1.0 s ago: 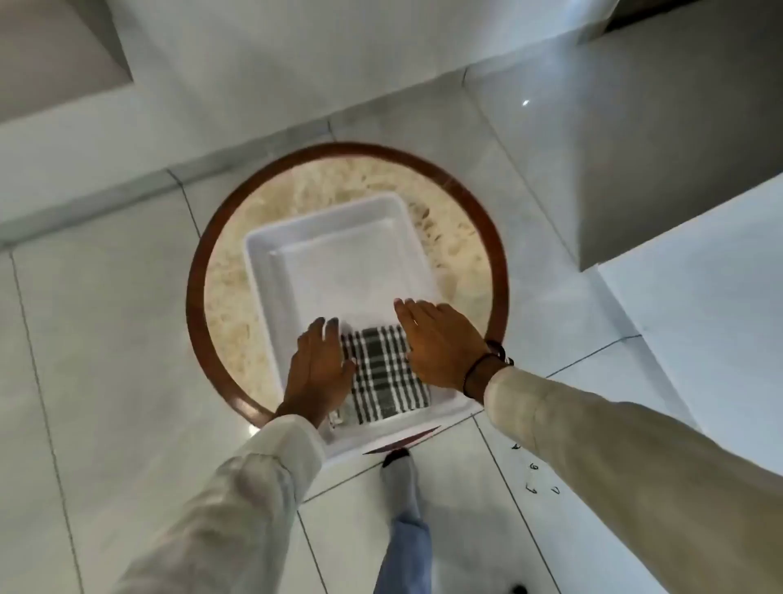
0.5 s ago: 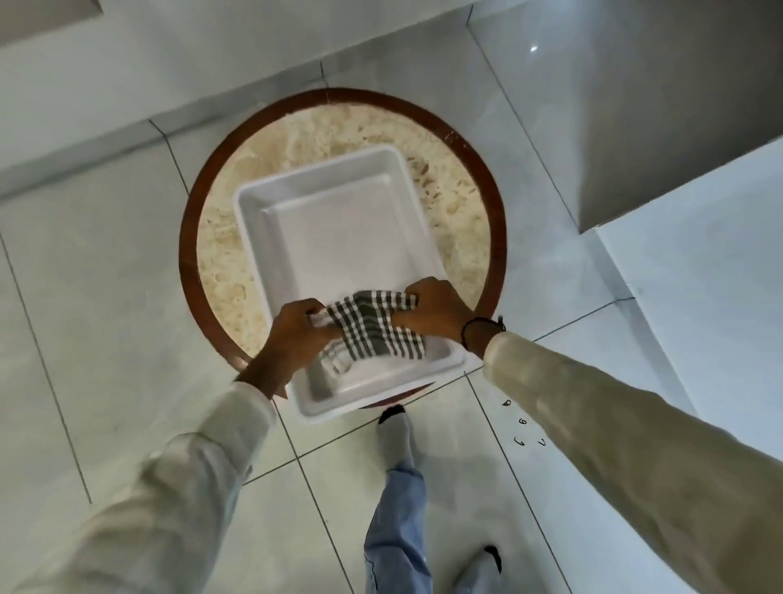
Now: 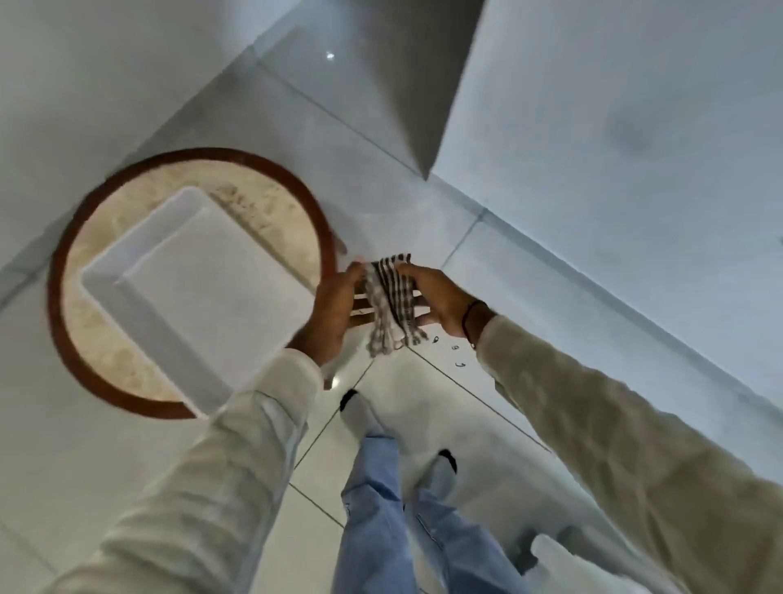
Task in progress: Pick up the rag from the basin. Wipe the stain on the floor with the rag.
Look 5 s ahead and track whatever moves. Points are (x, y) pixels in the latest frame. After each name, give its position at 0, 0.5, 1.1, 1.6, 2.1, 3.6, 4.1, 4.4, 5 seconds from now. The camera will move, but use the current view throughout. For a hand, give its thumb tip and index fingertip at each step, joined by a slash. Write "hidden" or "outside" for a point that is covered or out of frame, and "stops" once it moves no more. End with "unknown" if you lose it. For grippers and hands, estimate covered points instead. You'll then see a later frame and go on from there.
black and white checked rag: (391, 303) (497, 374) (490, 373) (498, 360) (468, 370) (457, 337) (454, 347) (446, 343) (457, 349)
left hand: (362, 265)/(375, 275) (448, 345)/(446, 340) (418, 344)/(416, 326) (418, 343)/(418, 324) (416, 344)/(416, 326) (416, 342)/(417, 324) (405, 337)/(402, 320) stops
right hand: (392, 265)/(387, 281) (501, 364)/(498, 364) (471, 380)/(481, 365) (482, 362)/(490, 350) (451, 382)/(457, 361) (443, 347)/(447, 330) (443, 357)/(444, 341) (435, 354)/(435, 337) (443, 357)/(447, 341)

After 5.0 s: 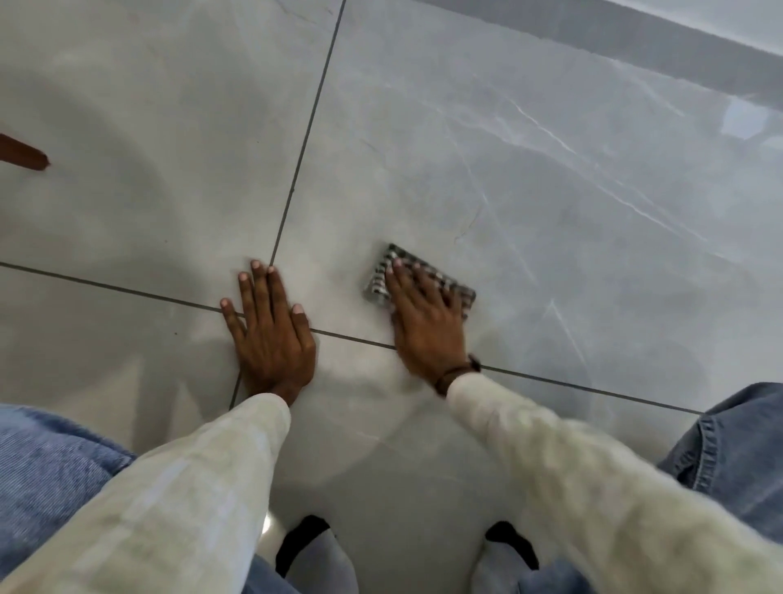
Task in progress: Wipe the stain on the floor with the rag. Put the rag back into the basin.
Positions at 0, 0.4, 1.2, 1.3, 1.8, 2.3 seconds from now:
black and white checked rag: (421, 283) (466, 297) hidden hidden hidden hidden
right hand: (398, 314)/(392, 276) (470, 333)/(474, 307) unknown

